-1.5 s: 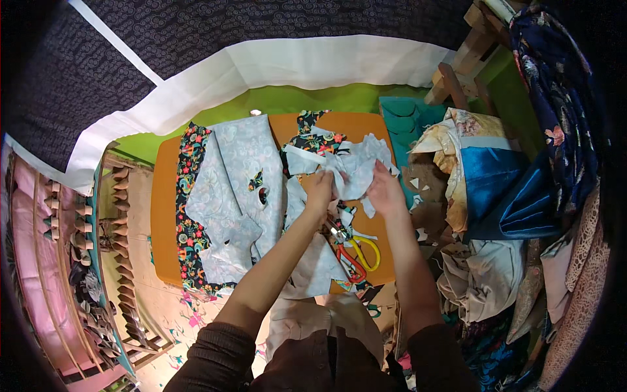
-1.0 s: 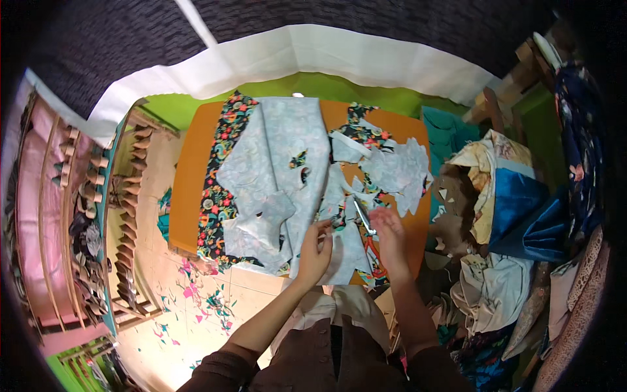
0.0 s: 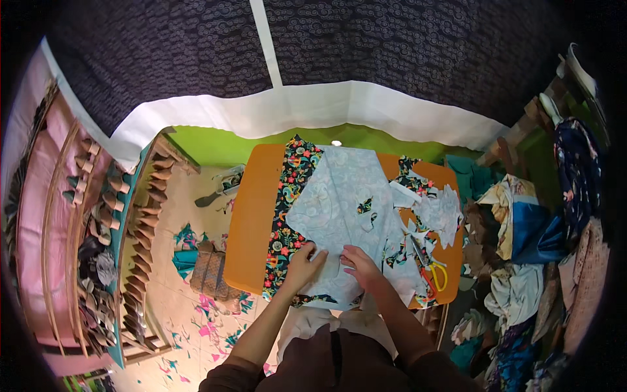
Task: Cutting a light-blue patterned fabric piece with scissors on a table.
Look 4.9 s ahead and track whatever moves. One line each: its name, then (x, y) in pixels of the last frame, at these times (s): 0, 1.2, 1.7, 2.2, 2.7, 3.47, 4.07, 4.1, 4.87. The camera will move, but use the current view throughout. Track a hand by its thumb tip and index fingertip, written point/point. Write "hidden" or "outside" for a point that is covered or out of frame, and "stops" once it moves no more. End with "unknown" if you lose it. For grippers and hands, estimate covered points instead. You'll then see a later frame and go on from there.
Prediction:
scissors with red and yellow handles: (428, 263) (428, 263) (428, 263) (428, 263) (425, 261) (424, 263) (384, 288) (382, 292) (323, 334)
large light-blue fabric with dark floral side: (341, 216) (331, 217) (334, 218) (344, 223) (354, 234) (354, 234) (348, 228) (351, 228) (341, 228)
left hand: (325, 253)/(313, 257) (306, 260)/(313, 255) (318, 246)/(322, 247) (325, 268)/(325, 268) (389, 290)/(387, 267) (379, 294)/(377, 278) (316, 295)/(309, 281) (319, 297)/(312, 282) (319, 293)/(316, 284)
right hand: (345, 251)/(343, 248) (338, 253)/(342, 233) (365, 220)/(375, 201) (404, 265)/(407, 255) (415, 275)/(419, 258) (422, 283)/(433, 263) (370, 302)/(387, 287) (366, 306)/(383, 292) (307, 352)/(316, 338)

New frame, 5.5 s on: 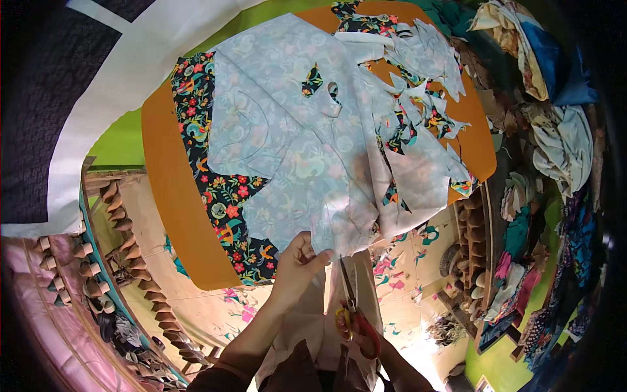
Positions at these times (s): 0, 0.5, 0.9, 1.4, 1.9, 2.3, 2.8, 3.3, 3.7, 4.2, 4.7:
scissors with red and yellow handles: (353, 309) (351, 313) (349, 297) (340, 292) (348, 288) (343, 282) (346, 282) (349, 281) (349, 271) (352, 277) (346, 284)
large light-blue fabric with dark floral side: (304, 135) (305, 135) (313, 137) (307, 133) (308, 131) (305, 132) (305, 137) (307, 141) (300, 144) (308, 147) (296, 160)
left hand: (329, 251)/(322, 247) (327, 253)/(321, 244) (327, 254)/(320, 248) (323, 252)/(314, 239) (333, 254)/(331, 248) (329, 248)/(325, 252) (334, 246)/(332, 254) (333, 250)/(333, 254) (334, 253)/(324, 263) (327, 254)/(317, 264) (333, 262)/(322, 270)
right hand: (352, 338)/(342, 303) (361, 352)/(342, 312) (352, 315)/(335, 292) (339, 301)/(327, 291) (345, 291)/(327, 285) (340, 297)/(329, 283) (344, 304)/(331, 284) (351, 280)/(335, 278) (350, 276)/(334, 276) (351, 277)/(338, 294) (357, 285)/(340, 287)

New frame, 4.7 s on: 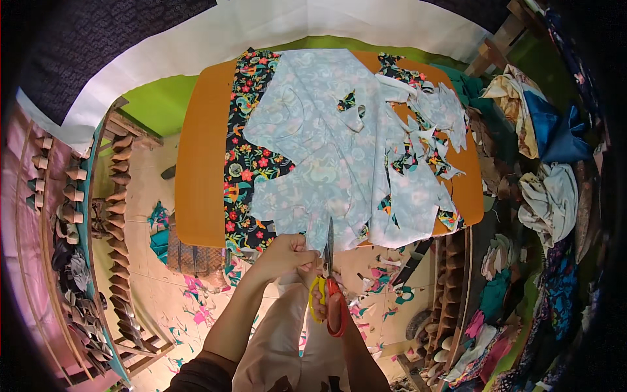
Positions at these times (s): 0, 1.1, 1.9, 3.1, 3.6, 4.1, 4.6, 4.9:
scissors with red and yellow handles: (328, 275) (330, 269) (336, 164) (333, 222) (338, 221) (338, 222) (336, 228) (333, 227)
large light-blue fabric with dark floral side: (325, 143) (329, 141) (331, 125) (329, 135) stops
left hand: (321, 254)/(308, 259) (325, 234)/(323, 238) (333, 117)/(332, 115) (325, 177)/(326, 184) (325, 181)/(319, 193) (315, 195)/(308, 204) (316, 178)/(307, 190) (318, 181)/(307, 193)
right hand: (334, 289)/(316, 290) (332, 290)/(315, 275) (342, 176)/(321, 174) (340, 228)/(320, 225) (354, 224)/(323, 226) (359, 223)/(324, 230) (344, 240)/(322, 239) (350, 236)/(321, 237)

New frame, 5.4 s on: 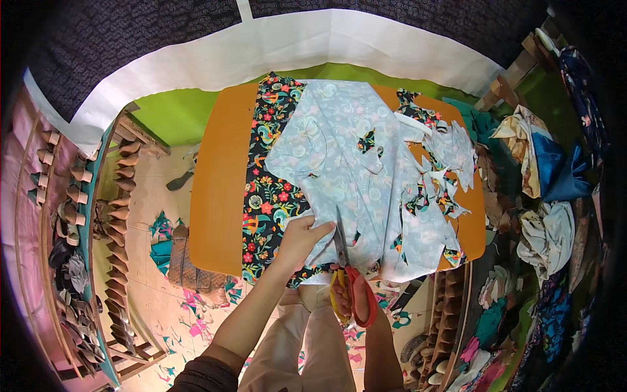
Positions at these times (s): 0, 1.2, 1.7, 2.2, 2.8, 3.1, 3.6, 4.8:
scissors with red and yellow handles: (346, 264) (347, 268) (343, 274) (344, 275) (353, 278) (354, 275) (345, 280) (344, 277)
left hand: (332, 225)/(333, 228) (327, 236)/(325, 238) (323, 252)/(323, 249) (313, 251)/(313, 248) (310, 251)/(303, 251) (322, 245)/(318, 224) (321, 252)/(327, 239) (316, 259)/(325, 250)
right hand: (362, 276)/(332, 273) (371, 280)/(336, 271) (375, 289)/(326, 277) (371, 294)/(329, 280) (375, 292)/(340, 282) (370, 290)/(342, 280) (356, 296)/(335, 284) (365, 295)/(336, 282)

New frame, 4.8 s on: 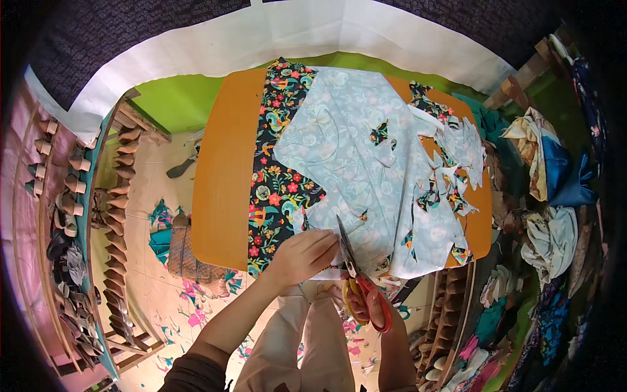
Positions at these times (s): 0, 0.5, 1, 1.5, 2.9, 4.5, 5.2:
scissors with red and yellow handles: (354, 273) (354, 273) (353, 272) (354, 271) (351, 283) (345, 288) (345, 287)
right hand: (376, 293)/(345, 277) (377, 289)/(345, 279) (373, 286)/(346, 279) (381, 282)/(346, 277) (362, 308)/(337, 281) (354, 305)/(332, 286) (348, 295)/(333, 281)

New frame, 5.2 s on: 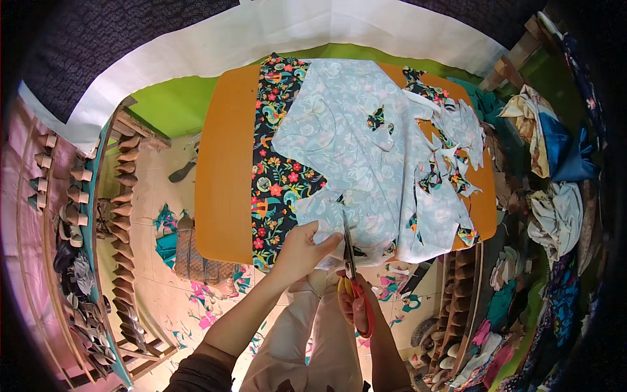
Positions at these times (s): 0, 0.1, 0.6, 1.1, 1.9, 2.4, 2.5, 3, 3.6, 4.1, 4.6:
scissors with red and yellow handles: (352, 274) (352, 273) (351, 275) (354, 278) (360, 282) (367, 271) (371, 270) (372, 278) (367, 287) (356, 283) (353, 277)
left hand: (337, 237)/(331, 239) (338, 237)/(334, 238) (336, 233)/(331, 231) (336, 244)/(335, 244) (337, 244)/(327, 253) (323, 221)/(308, 201) (331, 240)/(321, 225) (340, 238)/(331, 219) (346, 234)/(348, 242) (344, 243)/(345, 250) (341, 242)/(340, 248)
right hand: (355, 282)/(339, 270) (353, 278)/(339, 270) (361, 292)/(339, 272) (370, 292)/(343, 278) (362, 300)/(348, 281) (377, 295)/(354, 275) (380, 290)/(357, 272) (385, 299)/(356, 280) (378, 311)/(354, 287) (365, 286)/(343, 278) (363, 302)/(340, 276)

